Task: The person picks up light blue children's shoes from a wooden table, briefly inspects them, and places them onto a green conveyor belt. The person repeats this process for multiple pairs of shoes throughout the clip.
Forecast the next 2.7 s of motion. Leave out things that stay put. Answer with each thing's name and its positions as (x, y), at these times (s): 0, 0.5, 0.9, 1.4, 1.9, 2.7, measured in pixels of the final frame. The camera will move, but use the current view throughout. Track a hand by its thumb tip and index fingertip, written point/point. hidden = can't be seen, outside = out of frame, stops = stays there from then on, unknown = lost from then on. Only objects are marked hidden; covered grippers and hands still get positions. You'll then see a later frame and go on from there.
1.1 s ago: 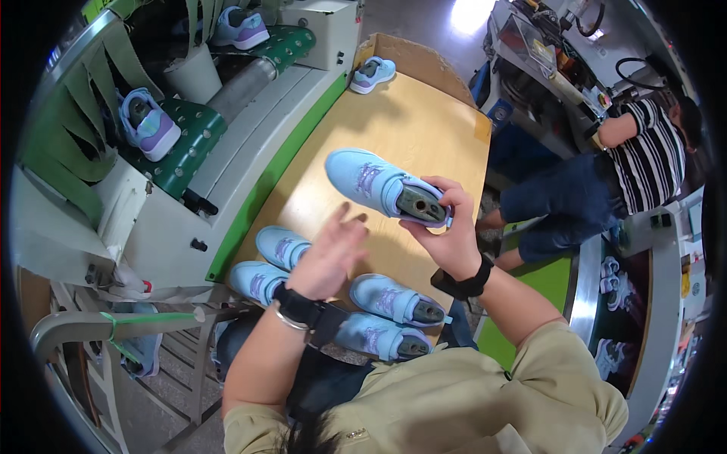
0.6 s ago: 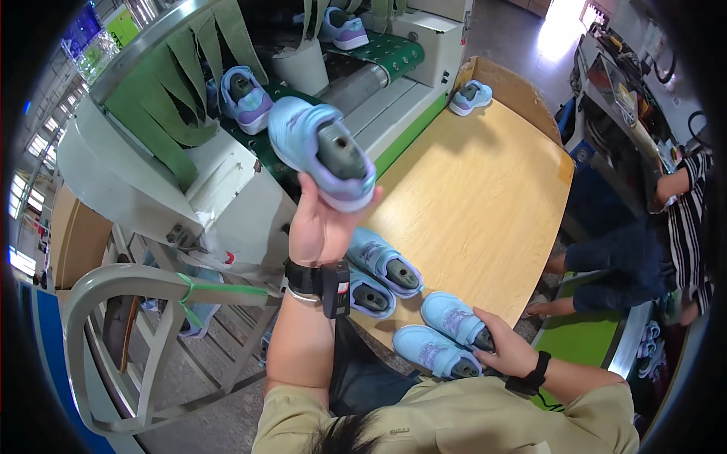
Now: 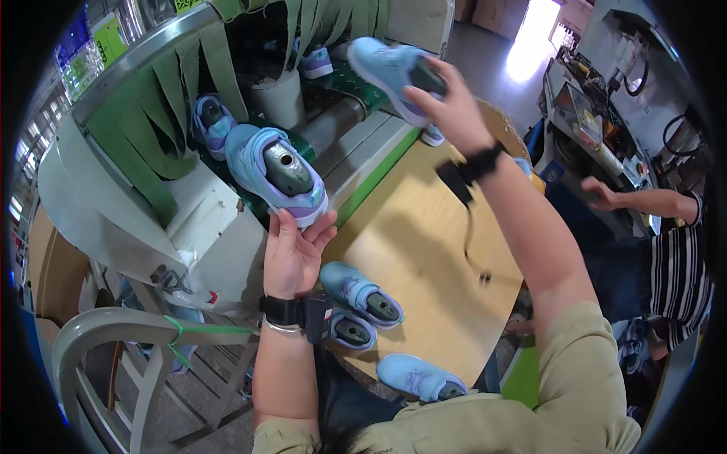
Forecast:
light blue children's shoe: (276, 174) (279, 153) (253, 145) stops
light blue children's shoe: (398, 77) (340, 70) stops
light blue children's shoe: hidden (483, 161) (465, 166) (409, 253) (409, 253) (415, 225)
light blue children's shoe: (432, 134) (432, 134) (432, 134) (432, 134) (449, 135) (436, 170)
left hand: (279, 211)/(296, 192) (300, 202)/(326, 199) (294, 209)/(302, 191) (333, 220)/(341, 208) (328, 220)/(339, 212) (389, 258)/(402, 228)
right hand: (409, 95)/(431, 57) (482, 113)/(487, 105) (471, 144)/(475, 147) (435, 152)/(439, 136) (453, 137)/(468, 125) (468, 266)/(471, 220)

